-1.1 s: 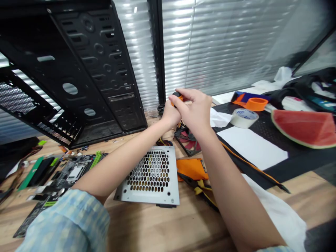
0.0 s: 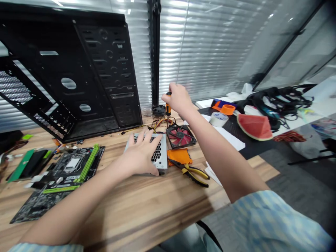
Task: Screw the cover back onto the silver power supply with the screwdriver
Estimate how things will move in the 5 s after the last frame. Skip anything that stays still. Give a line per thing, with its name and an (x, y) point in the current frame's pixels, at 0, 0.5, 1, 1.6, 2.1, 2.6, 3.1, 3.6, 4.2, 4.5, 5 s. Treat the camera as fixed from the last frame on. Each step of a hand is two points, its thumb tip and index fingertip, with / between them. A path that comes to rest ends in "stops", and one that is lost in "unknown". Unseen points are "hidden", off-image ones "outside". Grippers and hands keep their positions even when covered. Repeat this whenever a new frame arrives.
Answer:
orange and black screwdriver: (168, 108) (171, 111) (172, 110) stops
yellow and black pliers: (190, 172) (190, 172) (182, 166) (191, 162) (193, 161) (195, 160) (187, 145) (182, 125) (173, 119) (175, 120) (176, 118)
left hand: (157, 173)/(161, 135) (205, 187)/(210, 176) (206, 183)/(207, 174) (202, 174)/(212, 166) (192, 162)/(203, 154) (194, 163)/(203, 154) (192, 151)/(190, 135) (184, 129)/(184, 118) (177, 121)/(176, 118) (179, 121)/(178, 119) (186, 128)/(187, 120)
right hand: (166, 95)/(168, 92) (170, 96)/(170, 97) (172, 96)/(171, 98) (173, 96)/(172, 99) (174, 96)/(173, 99) (174, 97)/(173, 99) (174, 96)/(174, 99) (174, 97)/(174, 99) (173, 98)/(176, 101) (174, 98)/(176, 101) (167, 101)/(178, 99)

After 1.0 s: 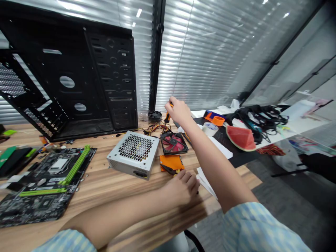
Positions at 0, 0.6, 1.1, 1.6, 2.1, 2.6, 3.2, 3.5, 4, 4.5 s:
yellow and black pliers: (174, 172) (183, 167) (185, 166) (186, 165) (180, 150) (176, 131) (168, 125) (170, 125) (171, 124) (174, 123)
left hand: (196, 189)/(197, 181) (192, 180)/(202, 172) (184, 168)/(194, 159) (185, 169)/(194, 160) (184, 156)/(183, 141) (178, 135)/(179, 125) (172, 127)/(171, 124) (173, 127)/(173, 125) (179, 134)/(181, 126) (182, 136)/(185, 127)

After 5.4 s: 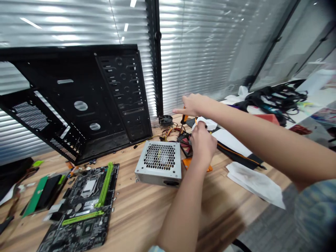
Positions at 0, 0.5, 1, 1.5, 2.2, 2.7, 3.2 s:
right hand: (174, 114)/(182, 105) (185, 117)/(180, 118) unknown

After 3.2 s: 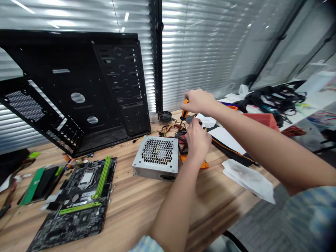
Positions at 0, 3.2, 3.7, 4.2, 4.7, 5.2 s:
orange and black screwdriver: (184, 114) (139, 198) (135, 164) (133, 142) (133, 146) (135, 146)
right hand: (182, 107)/(186, 103) (142, 209)/(150, 216) unknown

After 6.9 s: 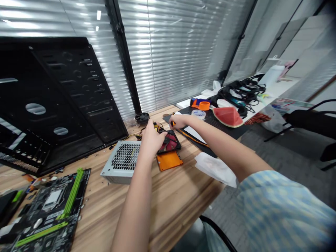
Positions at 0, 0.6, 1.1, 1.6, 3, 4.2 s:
orange and black screwdriver: (173, 124) (173, 124) (173, 125) (174, 125) (190, 103) (182, 111)
left hand: (165, 133)/(160, 126) (165, 134)/(160, 126) (164, 134)/(159, 126) (164, 134)/(160, 126) (165, 134)/(160, 126) (173, 138)/(162, 126)
right hand: (175, 129)/(172, 130) (175, 130)/(172, 131) (174, 130)/(172, 129) (175, 130)/(173, 130) (186, 78)/(189, 86) (188, 85)/(187, 94)

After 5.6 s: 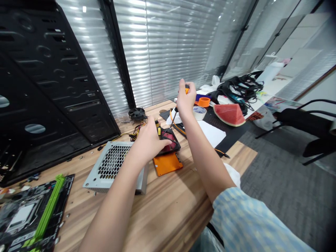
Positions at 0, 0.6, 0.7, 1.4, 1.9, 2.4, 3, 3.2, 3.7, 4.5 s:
left hand: (170, 140)/(161, 125) (167, 129)/(157, 124) (167, 129)/(156, 124) (167, 129)/(157, 122) (166, 128)/(156, 121) (167, 129)/(156, 123) (168, 129)/(155, 123) (168, 128)/(156, 124) (167, 129)/(156, 123) (167, 129)/(155, 121)
right hand: (170, 85)/(172, 89) (179, 81)/(174, 84) (179, 81)/(173, 82) (172, 88)/(175, 88) (172, 90)/(174, 89) (173, 87)/(174, 82) (176, 88)/(181, 87) (175, 86)/(175, 84) (172, 86)/(177, 87) (169, 97)/(175, 91)

